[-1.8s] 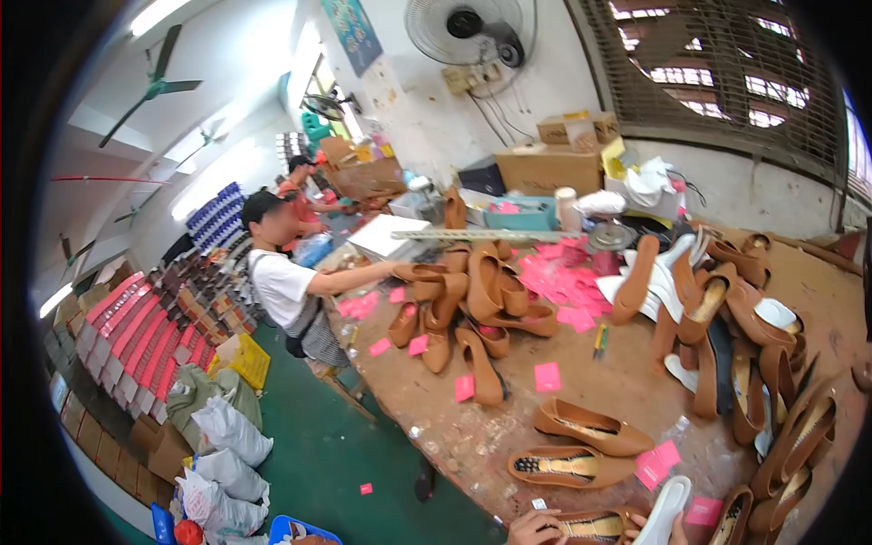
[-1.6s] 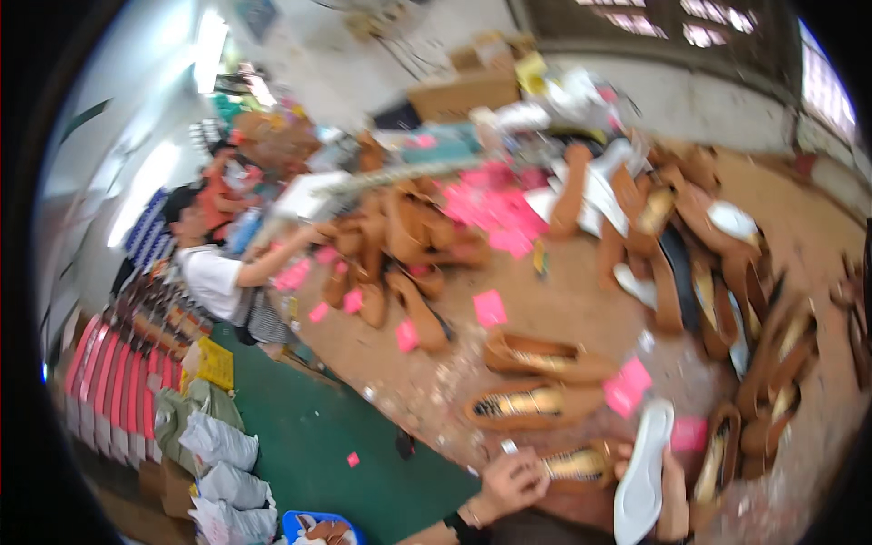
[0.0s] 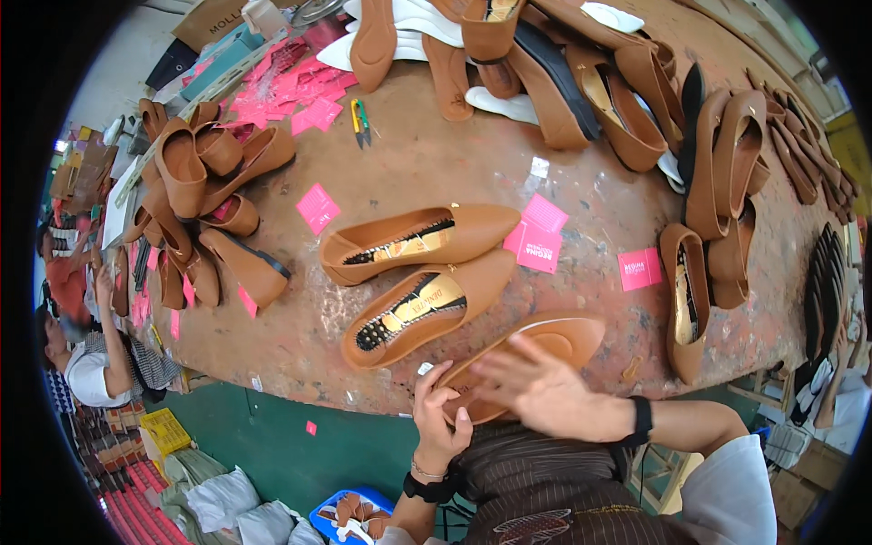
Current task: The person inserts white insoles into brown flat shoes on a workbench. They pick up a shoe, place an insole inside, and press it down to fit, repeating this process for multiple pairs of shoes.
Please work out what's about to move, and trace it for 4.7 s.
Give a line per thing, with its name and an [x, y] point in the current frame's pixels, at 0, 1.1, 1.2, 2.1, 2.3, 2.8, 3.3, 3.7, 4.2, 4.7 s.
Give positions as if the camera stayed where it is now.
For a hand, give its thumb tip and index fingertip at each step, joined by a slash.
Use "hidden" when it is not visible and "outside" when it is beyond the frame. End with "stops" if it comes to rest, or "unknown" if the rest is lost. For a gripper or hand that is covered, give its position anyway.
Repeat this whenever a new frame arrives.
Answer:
brown flat shoe: [497, 388] [542, 317] [545, 313] [532, 313] [526, 317] [328, 287] [159, 207] stops
white and tan insole: [525, 357] [554, 333] [555, 330] hidden hidden hidden hidden hidden hidden hidden
brown flat shoe: [417, 240] [417, 240] [417, 240] [417, 240] [417, 240] [417, 240] [417, 240] [496, 288] [518, 361] [507, 370]
white and tan insole: [670, 170] [670, 170] [670, 170] [670, 170] [670, 170] [682, 158] [690, 147] [740, 290] [653, 423] [628, 326]
left hand: [466, 402]/[453, 387] [560, 435]/[551, 405] [561, 435]/[553, 404] [561, 430]/[548, 411] [556, 431]/[544, 416] [375, 437]/[355, 411] [347, 286]/[353, 250] [445, 376]/[431, 376] [488, 406]/[456, 373] [499, 416]/[431, 361]
right hand: [511, 401]/[487, 385] [555, 362]/[547, 342] [555, 364]/[548, 340] [538, 355]/[535, 315] [534, 330]/[539, 314] [651, 205]/[652, 194] [702, 158]/[697, 152] [800, 328]/[777, 273] [650, 352]/[597, 346] [622, 363]/[620, 304]

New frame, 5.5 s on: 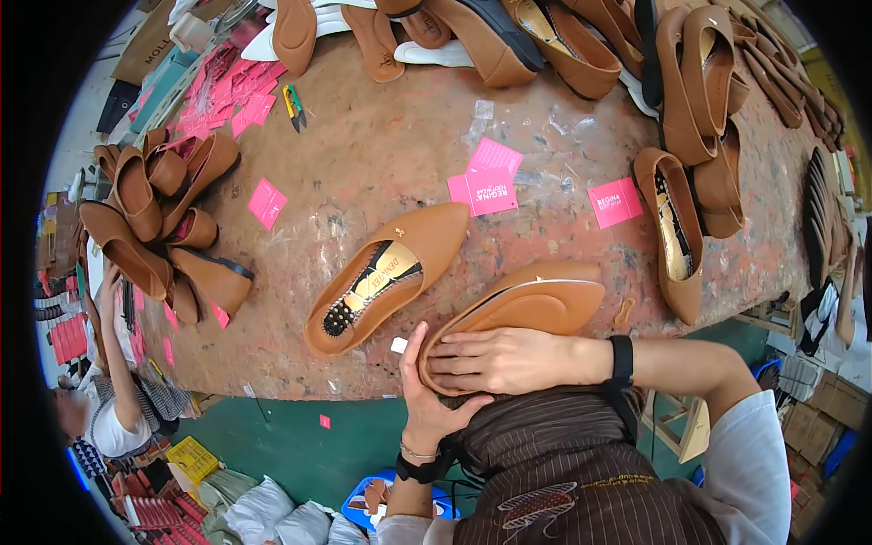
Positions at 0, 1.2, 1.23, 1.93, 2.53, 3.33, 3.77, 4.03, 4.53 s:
brown flat shoe: [497, 341] [517, 272] [520, 270] [520, 270] [169, 276] [186, 254] stops
white and tan insole: [518, 311] [522, 285] [521, 282] hidden hidden hidden hidden hidden hidden
brown flat shoe: [670, 232] [670, 232] [670, 232] [670, 232] [677, 218] [322, 148] stops
brown flat shoe: [707, 71] [707, 71] [707, 71] [707, 71] [707, 71] [688, 60] [451, 116] [428, 123] [573, 280]
brown flat shoe: [679, 109] [679, 109] [679, 109] [679, 109] [679, 109] [634, 42] [397, 209] stops
white and tan insole: hidden hidden hidden hidden hidden hidden hidden [670, 116] [709, 195]
white and tan insole: hidden hidden hidden hidden [647, 84] [647, 84] [647, 84] [637, 79] [716, 136]
left hand: [490, 394]/[417, 341] [555, 385]/[538, 369] [557, 384]/[539, 368] [558, 388]/[537, 369] [205, 400]/[174, 372] [333, 244]/[278, 231] [459, 225]/[410, 171] [416, 224]/[386, 196] [500, 381]/[472, 386]
right hand: [473, 387]/[442, 374] [535, 314]/[523, 271] [532, 308]/[518, 266] [525, 299]/[520, 262] [655, 254]/[658, 227] [629, 123]/[651, 112] [632, 133]/[642, 112] [651, 114]/[651, 107] [730, 149]/[719, 117]

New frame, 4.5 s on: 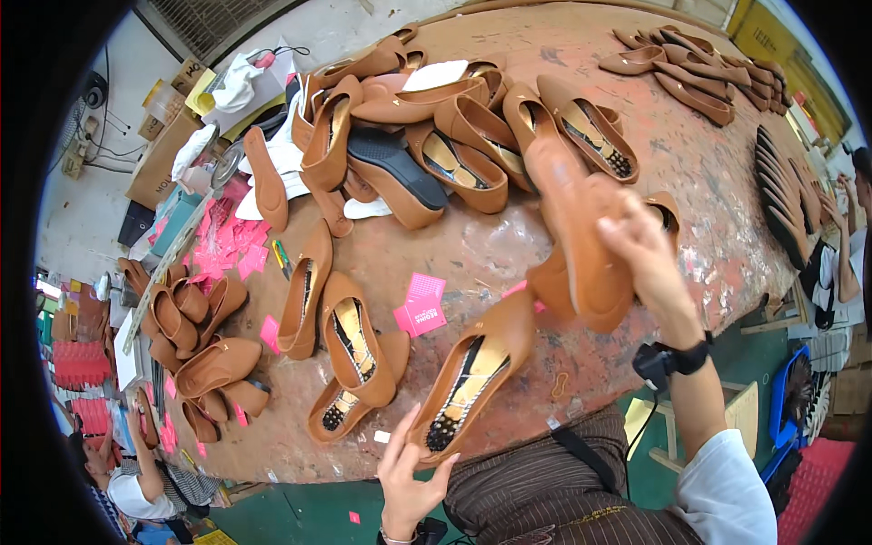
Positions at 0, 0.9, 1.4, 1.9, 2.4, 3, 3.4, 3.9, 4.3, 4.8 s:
brown flat shoe: [474, 375] [453, 403] [449, 361] [444, 392] [447, 417] [431, 426] [432, 421] [433, 417] [458, 368] [457, 362]
white and tan insole: [599, 266] [610, 255] [590, 304] [592, 310] [624, 303] [472, 410] [475, 406] [456, 394] [483, 411] [464, 367]
white and tan insole: [572, 218] [574, 276] [546, 277] [529, 250] stops
left hand: [451, 456]/[425, 460] [433, 454]/[426, 444] [441, 426]/[429, 419] [430, 453]/[421, 444] [443, 458]/[397, 435] [465, 468]/[357, 459] [442, 468]/[393, 429] [449, 449]/[424, 437] [515, 455]/[497, 437] [519, 449]/[498, 435]
right hand: [604, 216]/[597, 185] [589, 254]/[541, 244] [545, 288]/[534, 277] [594, 310]/[611, 301] [610, 330]/[594, 271] [445, 454]/[426, 440] [444, 464]/[415, 453] [469, 414]/[450, 397] [496, 423]/[484, 406] [482, 381]/[475, 367]

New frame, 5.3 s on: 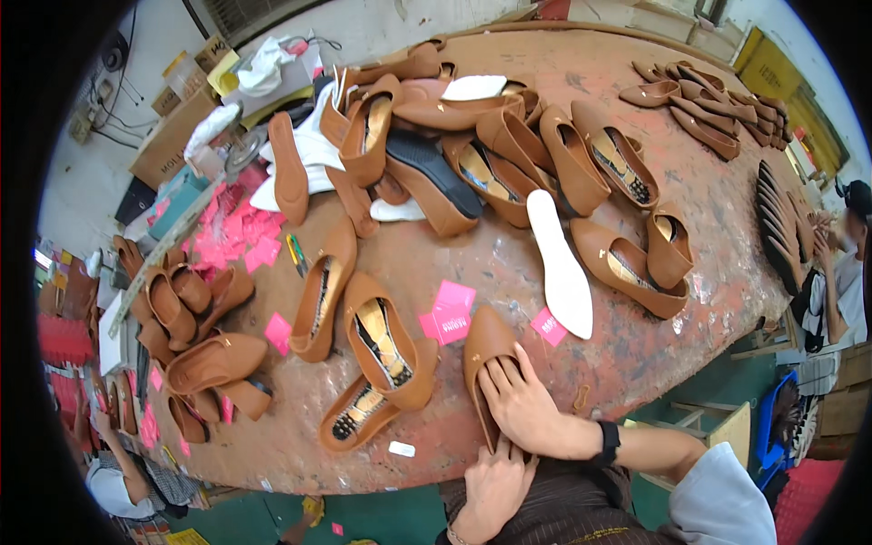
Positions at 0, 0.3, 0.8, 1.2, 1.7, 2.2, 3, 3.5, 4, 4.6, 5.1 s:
brown flat shoe: [493, 368] [500, 370] [152, 341] [132, 243] hidden hidden hidden hidden hidden hidden hidden
white and tan insole: [560, 264] [560, 264] [542, 271] [553, 298] [709, 324] [671, 298] [717, 286] [687, 321] [607, 394] [564, 403] [489, 428]
brown flat shoe: [668, 245] [668, 245] [668, 245] [668, 245] [659, 241] [464, 120] [429, 204] stops
brown flat shoe: [572, 159] [572, 159] [572, 159] [572, 159] [572, 159] [572, 159] [543, 173] [498, 195] [496, 203] stops
brown flat shoe: [616, 155] [616, 155] [616, 155] [616, 155] [616, 155] [616, 155] [574, 202] [530, 248] stops
brown flat shoe: [631, 147] [631, 147] [631, 147] [631, 147] [631, 147] [631, 147] [631, 147] [608, 139] [577, 269] [485, 427] [467, 442]
left hand: [530, 466]/[513, 453] [529, 460]/[520, 438] [177, 449]/[155, 421] [308, 255]/[302, 220] [654, 293]/[654, 271] [465, 200]/[464, 182] [555, 267]/[546, 246] [467, 281]/[478, 256] [565, 327]/[540, 294] [462, 476]/[419, 436] [476, 483]/[393, 460]
right hand: [495, 402]/[486, 369] [492, 387]/[494, 375] [545, 284]/[564, 251] [563, 300]/[557, 275] [712, 320]/[693, 296] [669, 309]/[665, 298] [720, 304]/[718, 287] [634, 185]/[628, 165] [634, 373]/[617, 340] [551, 438]/[533, 414] [467, 471]/[447, 459]

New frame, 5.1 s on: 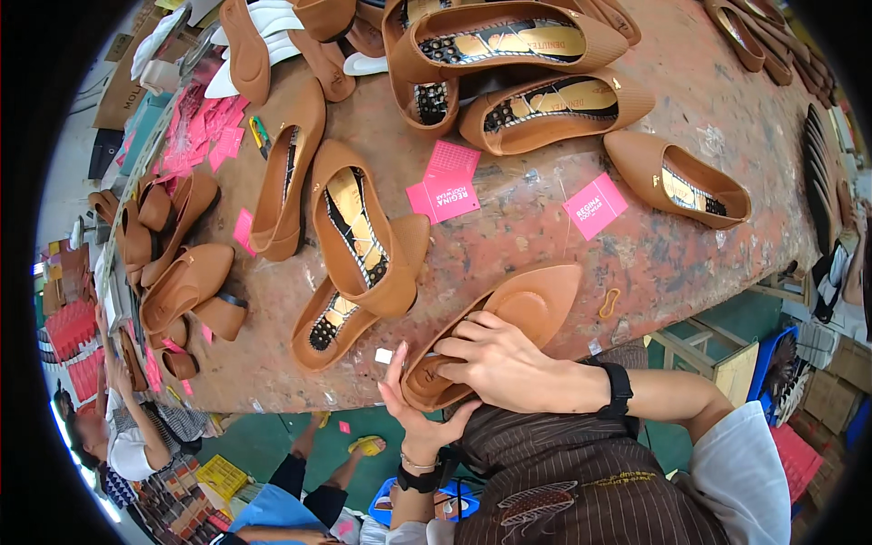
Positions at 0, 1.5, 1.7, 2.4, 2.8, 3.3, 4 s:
white and tan insole: [497, 331] [503, 288] [505, 300] [519, 293] [525, 309] [532, 329] [531, 344]
brown flat shoe: [470, 354] [521, 287] [523, 285] [528, 287] [523, 281] [538, 300] [531, 295]
pink paper tag: [594, 206] [594, 206] [594, 206] [594, 206] [594, 206] [607, 236] [622, 277]
left hand: [479, 398]/[378, 377] [555, 391]/[540, 376] [554, 395]/[537, 380] [551, 398]/[540, 377] [556, 394]/[543, 370] [506, 341]/[503, 314] [496, 329]/[488, 310]
right hand: [470, 383]/[446, 368] [513, 303]/[508, 278] [519, 319]/[512, 276] [533, 343]/[533, 289] [516, 296]/[511, 270] [563, 185]/[568, 176] [520, 310]/[520, 300]

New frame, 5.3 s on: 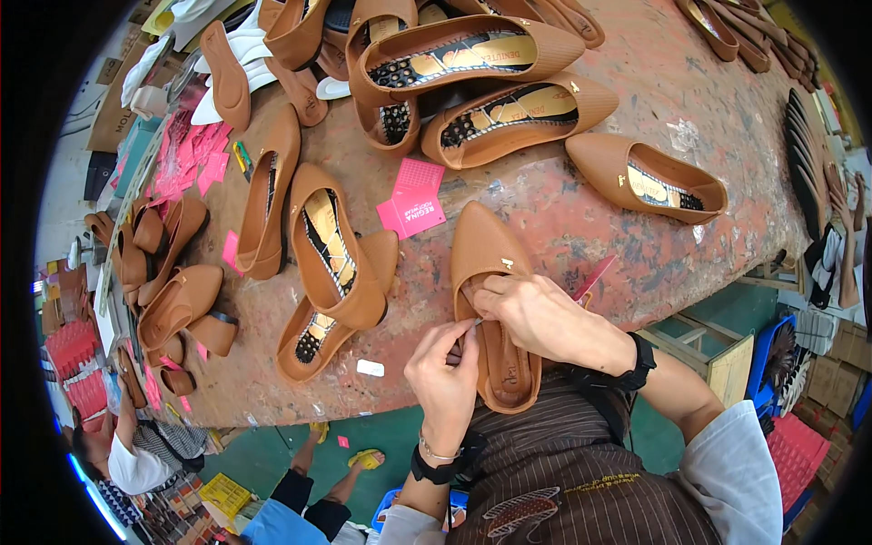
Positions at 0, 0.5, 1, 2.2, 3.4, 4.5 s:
brown flat shoe: [466, 56] [466, 56] [466, 56] [466, 56] [500, 104] [483, 343]
white and tan insole: [575, 22] [575, 22] [575, 22] [575, 22] [750, 173] [505, 310]
pink paper tag: [593, 278] [593, 278] [562, 277] [507, 340] hidden hidden
left hand: [470, 332]/[468, 321] [473, 330]/[468, 321] [465, 326]/[460, 325] [471, 321]/[452, 292] [432, 177]/[428, 163] [462, 388]/[409, 331]
right hand: [507, 317]/[492, 303] [496, 314]/[492, 308] [518, 343]/[515, 324] [485, 320]/[482, 307] [762, 125]/[740, 112] [456, 380]/[429, 362]

